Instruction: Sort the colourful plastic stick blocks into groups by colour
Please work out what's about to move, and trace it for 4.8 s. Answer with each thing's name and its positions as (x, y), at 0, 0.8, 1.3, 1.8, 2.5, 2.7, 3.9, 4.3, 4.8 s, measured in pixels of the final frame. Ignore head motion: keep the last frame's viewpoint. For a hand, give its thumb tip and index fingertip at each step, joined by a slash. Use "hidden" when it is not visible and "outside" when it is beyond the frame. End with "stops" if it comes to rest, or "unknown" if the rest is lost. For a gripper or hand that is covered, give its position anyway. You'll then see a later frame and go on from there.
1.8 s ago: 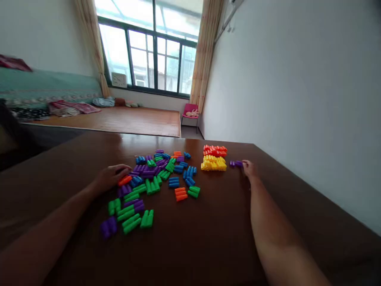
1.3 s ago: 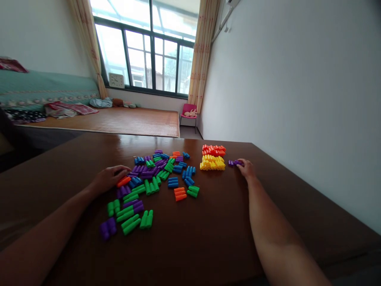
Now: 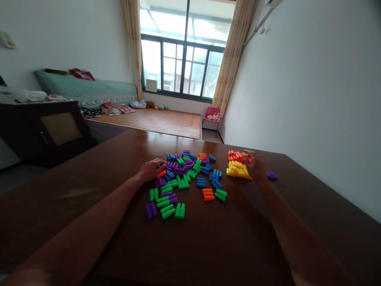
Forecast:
purple stick block: hidden (227, 156) (278, 169) (269, 171) (270, 174) stops
purple stick block: hidden hidden hidden hidden hidden hidden (286, 170) (273, 171) (275, 173)
right hand: (244, 157)/(242, 152) (229, 158)/(230, 156) (280, 168)/(281, 171) (264, 169)/(266, 171) (258, 163)/(257, 161) (210, 170)/(207, 165) (279, 165)/(282, 162) (274, 170)/(275, 172) (277, 171)/(277, 172)

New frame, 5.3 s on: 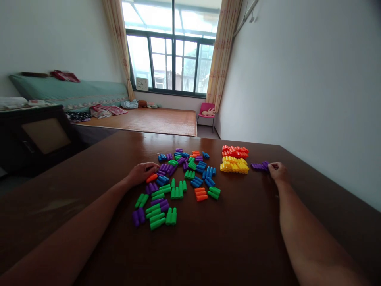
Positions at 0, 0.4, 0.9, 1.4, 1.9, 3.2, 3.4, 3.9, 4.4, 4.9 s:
purple stick block: hidden hidden hidden (186, 168) (185, 165) (266, 163) (267, 164) (284, 166) (276, 166) (275, 166)
right hand: (269, 166)/(270, 166) (272, 166)/(272, 165) (203, 163)/(198, 159) (185, 166)/(189, 166) (187, 165)/(189, 165) (268, 162)/(268, 162) (269, 162)/(269, 162) (289, 168)/(290, 168) (281, 164)/(281, 164) (267, 166)/(266, 166)

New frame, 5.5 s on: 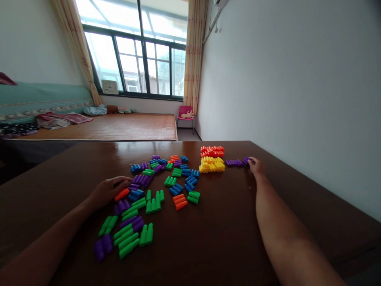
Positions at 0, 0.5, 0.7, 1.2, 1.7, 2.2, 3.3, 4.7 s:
right hand: (249, 161)/(250, 158) (251, 157)/(252, 155) (224, 149)/(223, 147) (164, 169)/(159, 167) (153, 168)/(156, 169) (151, 179)/(151, 176) (118, 212)/(125, 206) unknown

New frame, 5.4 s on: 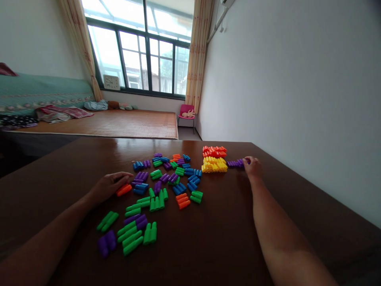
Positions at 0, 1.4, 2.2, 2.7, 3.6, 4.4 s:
purple stick block: (107, 242) (107, 242) (146, 197) (239, 172) (241, 161) hidden
purple stick block: (142, 222) (150, 200) stops
green stick block: (150, 233) (172, 212) stops
green stick block: (133, 242) (162, 205) (161, 208) stops
green stick block: (127, 232) (138, 198) stops
right hand: (243, 160)/(245, 160) (161, 195)/(153, 192) (146, 202)/(138, 203) (241, 173)/(236, 165) (239, 163)/(242, 162) (201, 167)/(200, 166)

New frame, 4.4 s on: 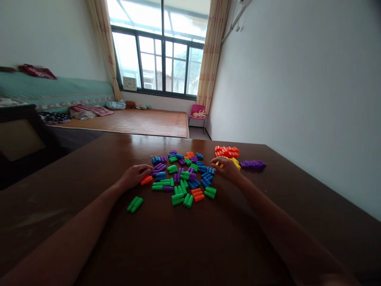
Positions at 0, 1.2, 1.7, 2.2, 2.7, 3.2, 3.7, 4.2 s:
purple stick block: (193, 176) (244, 160) (246, 160) hidden hidden hidden hidden hidden
purple stick block: hidden hidden hidden (181, 170) (221, 172) (255, 173) (256, 170) (251, 171)
right hand: (214, 165)/(214, 164) (243, 161)/(246, 161) (241, 157)/(244, 156) (186, 171)/(185, 165) unknown

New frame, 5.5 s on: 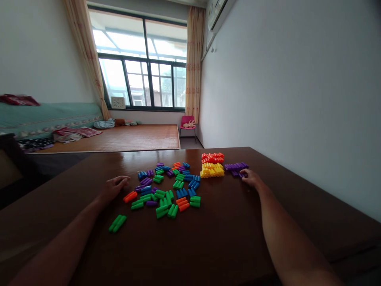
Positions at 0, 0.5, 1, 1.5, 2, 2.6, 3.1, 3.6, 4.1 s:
purple stick block: hidden hidden (181, 169) (182, 167) (245, 164) (244, 174) stops
purple stick block: (150, 173) (150, 173) (150, 173) (150, 173) (150, 173) (150, 173) (150, 173) (150, 174) (202, 155)
right hand: (243, 178)/(241, 174) (244, 170)/(241, 166) (183, 173)/(181, 169) (186, 172)/(180, 165) (242, 164)/(246, 164) (247, 172)/(247, 172) (189, 173)/(187, 169) (152, 176)/(148, 173) (203, 156)/(205, 155)

